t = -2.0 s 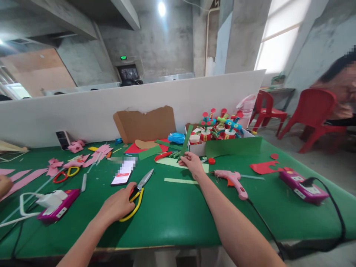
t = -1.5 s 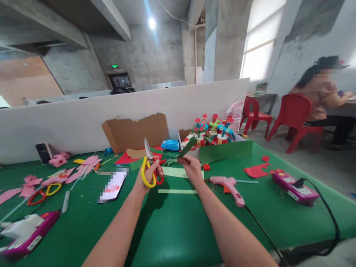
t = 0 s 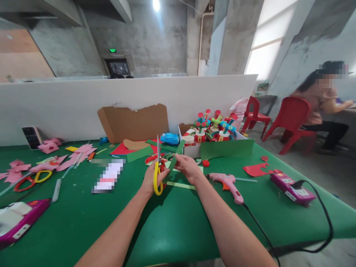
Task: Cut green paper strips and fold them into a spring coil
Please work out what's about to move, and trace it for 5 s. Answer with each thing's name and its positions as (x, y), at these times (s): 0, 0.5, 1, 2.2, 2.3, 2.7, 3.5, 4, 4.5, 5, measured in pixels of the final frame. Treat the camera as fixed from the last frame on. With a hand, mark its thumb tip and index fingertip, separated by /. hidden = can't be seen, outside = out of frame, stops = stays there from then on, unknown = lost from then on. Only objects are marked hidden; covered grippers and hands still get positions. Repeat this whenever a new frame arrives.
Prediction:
scissors with yellow and red handles: (159, 163) (163, 167) (155, 160) (168, 170) (168, 170) (168, 170) (160, 163) (145, 157) (136, 157) (137, 158)
dark green paper strip: (174, 161) (179, 168) (171, 156) (198, 139) (196, 139) (196, 138) (185, 140) (155, 159) (149, 163) (154, 178)
left hand: (171, 170)/(167, 162) (174, 176)/(173, 167) (166, 166)/(163, 158) (169, 174)/(167, 174) (169, 174)/(167, 174) (169, 175)/(168, 174) (167, 166)/(165, 162) (159, 161)/(152, 152) (151, 157)/(143, 152) (153, 157)/(145, 154)
right hand: (174, 154)/(174, 158) (187, 148)/(185, 152) (170, 158)/(170, 164) (185, 150)/(187, 147) (184, 150)/(186, 147) (183, 151)/(185, 147) (179, 152)/(180, 155) (154, 176)/(160, 183) (159, 170)/(161, 175) (154, 181)/(160, 185)

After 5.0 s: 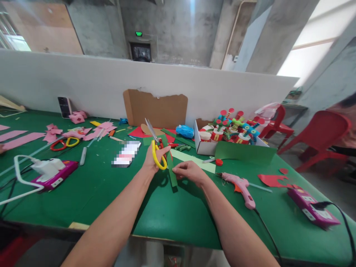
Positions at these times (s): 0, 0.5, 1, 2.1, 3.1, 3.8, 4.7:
scissors with yellow and red handles: (157, 143) (161, 144) (151, 141) (182, 160) stops
dark green paper strip: (170, 165) (172, 166) (164, 162) (228, 133) (219, 134) stops
left hand: (173, 145)/(164, 141) (176, 148)/(167, 142) (166, 143)/(156, 138) (183, 165)/(180, 165) stops
right hand: (170, 168)/(174, 173) (169, 166)/(172, 172) (165, 181)/(169, 186) (207, 145)/(209, 145) (200, 148)/(201, 145) stops

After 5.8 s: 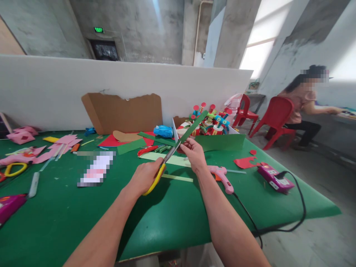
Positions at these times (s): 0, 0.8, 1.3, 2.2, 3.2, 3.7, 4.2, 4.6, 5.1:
dark green paper strip: (192, 128) (189, 130) (188, 130) (186, 132) (187, 131) (185, 136) stops

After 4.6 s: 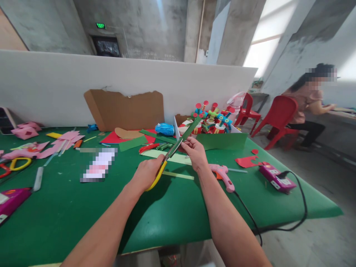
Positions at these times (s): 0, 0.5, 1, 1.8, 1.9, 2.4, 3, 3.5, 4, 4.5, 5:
dark green paper strip: (186, 134) (187, 137) (183, 138) (183, 137) (182, 139) (180, 140) (180, 140) (180, 144) (175, 146) (176, 145) (177, 148)

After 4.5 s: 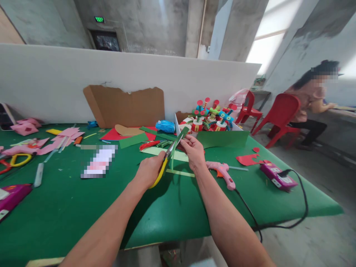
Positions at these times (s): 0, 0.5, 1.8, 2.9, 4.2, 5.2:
dark green paper strip: (177, 142) (178, 145) (171, 150) (171, 152) stops

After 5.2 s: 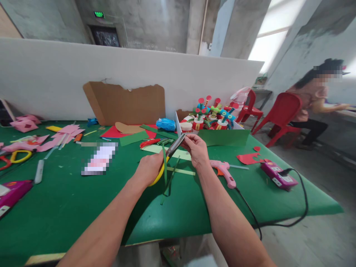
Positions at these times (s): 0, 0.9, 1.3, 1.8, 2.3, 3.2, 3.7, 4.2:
scissors with yellow and red handles: (167, 156) (167, 155) (161, 149) (114, 182) (101, 202) stops
dark green paper strip: (172, 152) (172, 151) (172, 153) (172, 159) (166, 172) (160, 158) (180, 160) (175, 162)
left hand: (162, 162)/(164, 157) (162, 162)/(164, 157) (156, 157)/(157, 152) (108, 189)/(108, 183) (178, 151)/(178, 161) (163, 180)/(167, 187) (159, 176)/(158, 183) (131, 172)/(131, 177)
right hand: (183, 136)/(186, 136) (184, 135)/(187, 134) (184, 136)/(185, 134) (184, 136)/(186, 134) (170, 145)/(172, 141) (171, 138)/(166, 145) (160, 169)/(161, 169) (167, 164)/(170, 165)

